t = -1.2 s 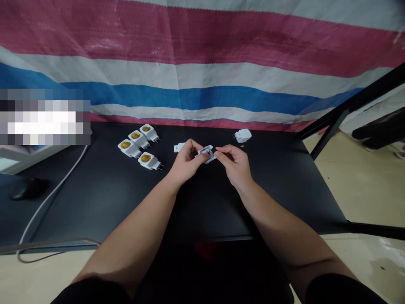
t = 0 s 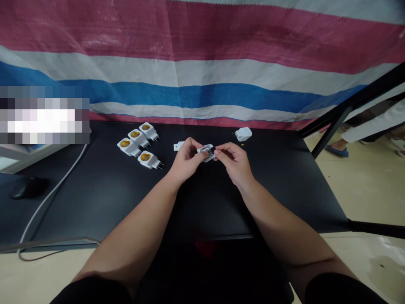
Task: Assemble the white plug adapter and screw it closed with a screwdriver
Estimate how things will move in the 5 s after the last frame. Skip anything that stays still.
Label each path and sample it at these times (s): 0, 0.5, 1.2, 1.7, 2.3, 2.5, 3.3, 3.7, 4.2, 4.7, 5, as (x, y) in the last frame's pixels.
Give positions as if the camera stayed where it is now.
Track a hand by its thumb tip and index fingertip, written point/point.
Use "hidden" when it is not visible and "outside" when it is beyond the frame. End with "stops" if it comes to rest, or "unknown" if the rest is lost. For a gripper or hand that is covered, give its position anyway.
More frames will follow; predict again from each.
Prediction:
right hand: (213, 151)/(215, 150) (214, 153)/(218, 155) (213, 153)/(217, 154) (213, 152)/(213, 149) (213, 154)/(214, 151) (214, 153)/(216, 152) (213, 152)/(215, 154) (213, 153)/(216, 154) (213, 155)/(219, 157) stops

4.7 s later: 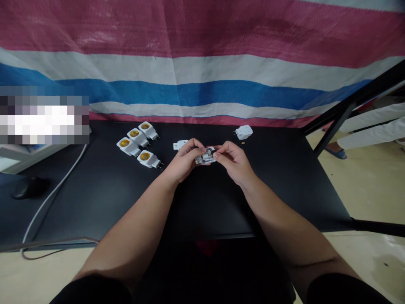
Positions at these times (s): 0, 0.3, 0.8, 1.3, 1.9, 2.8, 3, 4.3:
white plug adapter body: (206, 155) (207, 156) (209, 158) (204, 163) (206, 161) (206, 159) (205, 159) (189, 148)
white adapter back cover: (179, 145) (179, 145) (187, 146) (187, 140) (204, 153) (204, 153) (204, 154) (189, 148)
left hand: (207, 149)/(202, 150) (208, 149)/(203, 151) (186, 152)/(194, 143) (191, 145)/(190, 138) (206, 160)/(206, 149) (205, 161)/(208, 148) (206, 162)/(209, 149) (192, 142)/(191, 134)
right hand: (213, 154)/(218, 155) (212, 155)/(220, 155) (215, 155)/(211, 149) (209, 170)/(203, 157) (208, 165)/(210, 153) (209, 162)/(209, 152) (208, 162)/(211, 152) (224, 161)/(224, 154)

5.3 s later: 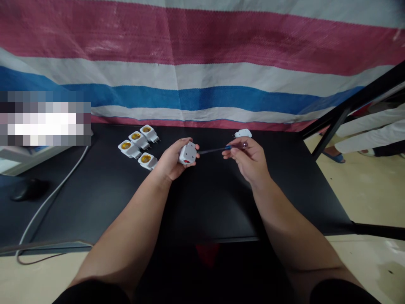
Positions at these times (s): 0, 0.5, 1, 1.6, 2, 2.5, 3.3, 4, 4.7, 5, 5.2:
white plug adapter body: (187, 155) (191, 155) (191, 154) (190, 152) (199, 164) (201, 175) (201, 176) (195, 164) (189, 160) (194, 170) (194, 171)
white adapter back cover: (189, 154) (193, 156) (192, 155) (192, 152) (199, 166) (200, 178) (200, 178) (195, 167) (189, 160) (194, 170) (194, 171)
blue-handled screwdriver: (224, 149) (221, 148) (223, 149) (222, 149) (232, 161) (218, 167) (217, 166) (234, 161) (226, 158) (224, 176) (223, 166)
left hand: (190, 139)/(190, 140) (198, 153)/(194, 139) (201, 155)/(196, 139) (200, 151)/(201, 141) (204, 158)/(209, 161) (208, 178)/(205, 170) (207, 179)/(205, 168) (203, 164)/(195, 156) (196, 146)/(196, 149) (205, 156)/(202, 160) (206, 159)/(203, 162)
right hand: (229, 147)/(230, 144) (225, 150)/(227, 146) (227, 150)/(228, 146) (226, 151)/(228, 147) (231, 152)/(234, 150) (208, 173)/(205, 166) (206, 172)/(205, 168) (232, 146)/(227, 142) (232, 142)/(232, 147) (215, 155)/(215, 164) (211, 165)/(210, 163)

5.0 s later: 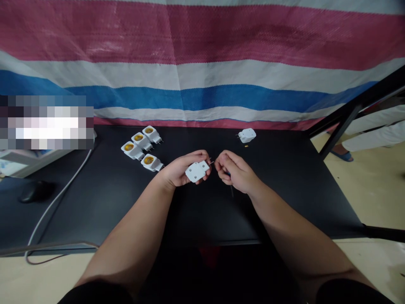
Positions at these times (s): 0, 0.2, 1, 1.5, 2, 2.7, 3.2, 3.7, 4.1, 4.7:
white plug adapter body: (197, 171) (197, 173) (197, 178) (196, 178) (195, 177) (197, 179) (198, 181) (197, 180) (197, 181) (201, 172)
white adapter back cover: (197, 171) (197, 173) (197, 178) (196, 178) (195, 177) (197, 179) (198, 181) (197, 180) (197, 181) (201, 173)
blue-handled screwdriver: (228, 177) (227, 168) hidden hidden hidden (230, 174) (229, 174) (229, 173) (228, 173) (225, 173)
left hand: (209, 157)/(206, 161) (209, 160)/(207, 163) (210, 167)/(209, 170) (210, 165)/(209, 169) (210, 165)/(208, 171) (212, 167)/(211, 171) (213, 171)/(212, 174) (213, 170)/(212, 172) (214, 170)/(211, 174) (213, 158)/(209, 160)
right hand: (218, 156)/(218, 166) (214, 166)/(214, 165) (215, 172)/(211, 175) (215, 170)/(208, 174) (215, 171)/(207, 175) (216, 172)/(212, 166) (216, 173)/(212, 173) (217, 171)/(213, 171) (215, 171)/(213, 173) (211, 171)/(209, 168)

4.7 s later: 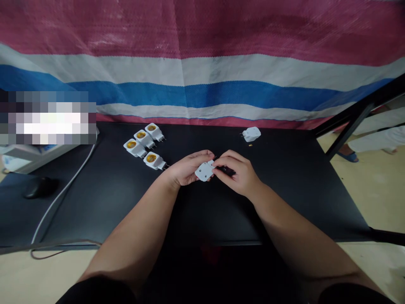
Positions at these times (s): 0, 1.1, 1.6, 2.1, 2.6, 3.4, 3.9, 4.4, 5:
white plug adapter body: (204, 171) (208, 160) (208, 162) (208, 161) (199, 154) stops
white adapter back cover: (204, 171) (209, 162) (209, 164) (209, 163) (200, 153) (201, 158) stops
blue-handled screwdriver: (229, 172) (233, 161) (231, 166) (231, 165) (240, 153) (230, 152) (229, 153) stops
left hand: (217, 157)/(213, 158) (218, 168)/(212, 154) (214, 169)/(213, 158) (218, 171)/(214, 157) (202, 137)/(206, 142) (211, 150)/(208, 150) (211, 154)/(207, 155) stops
right hand: (215, 170)/(212, 167) (219, 163)/(220, 151) (218, 164)/(214, 158) (217, 164)/(216, 159) (253, 141)/(241, 145) (233, 153)/(230, 150) (228, 156)/(230, 154) (229, 150)/(233, 160) (228, 154)/(229, 156)

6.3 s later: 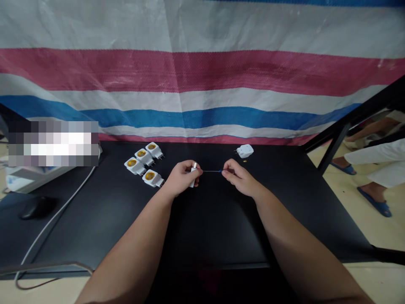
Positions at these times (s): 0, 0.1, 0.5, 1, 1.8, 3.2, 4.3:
white plug adapter body: (192, 175) (192, 174) (192, 174) (191, 173) (185, 170) (194, 171) (195, 173)
white adapter back cover: (194, 175) (194, 174) (194, 174) (192, 173) (187, 170) (197, 171) (197, 173)
left hand: (204, 171)/(200, 171) (204, 171)/(200, 171) (203, 172)/(200, 171) (202, 171)/(199, 170) (189, 159)/(192, 160) (205, 165)/(202, 166) (205, 166)/(203, 167)

